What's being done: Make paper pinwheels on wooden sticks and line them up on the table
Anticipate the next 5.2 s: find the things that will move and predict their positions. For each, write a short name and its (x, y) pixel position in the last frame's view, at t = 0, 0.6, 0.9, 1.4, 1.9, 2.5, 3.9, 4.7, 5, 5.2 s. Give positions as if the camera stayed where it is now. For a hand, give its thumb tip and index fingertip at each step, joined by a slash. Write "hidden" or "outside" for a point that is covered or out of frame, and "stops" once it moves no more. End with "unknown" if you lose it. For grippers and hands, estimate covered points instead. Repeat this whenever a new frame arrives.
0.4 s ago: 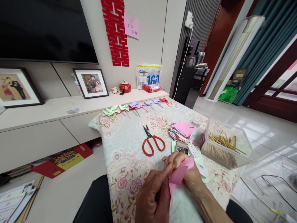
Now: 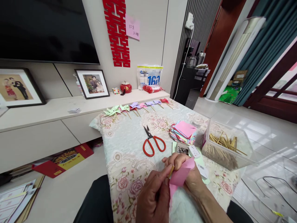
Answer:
pink paper pinwheel: (180, 175) (180, 175) (180, 175) (179, 174) (178, 175) (177, 173) (174, 171) (164, 169) (162, 169) (164, 166)
left hand: (167, 181)/(173, 167) (167, 181)/(173, 168) (167, 181)/(173, 168) (166, 182)/(173, 168) (167, 181)/(172, 166) (165, 183)/(172, 166) (161, 183)/(170, 168) (173, 184)/(169, 173) (169, 168)/(166, 171) (168, 166)/(165, 169)
right hand: (174, 169)/(178, 170) (174, 171)/(177, 170) (173, 171)/(177, 171) (172, 172)/(177, 171) (173, 173)/(176, 170) (174, 175)/(176, 170) (171, 171)/(171, 167) (165, 164)/(166, 165) (165, 164)/(166, 169) (171, 156)/(169, 166)

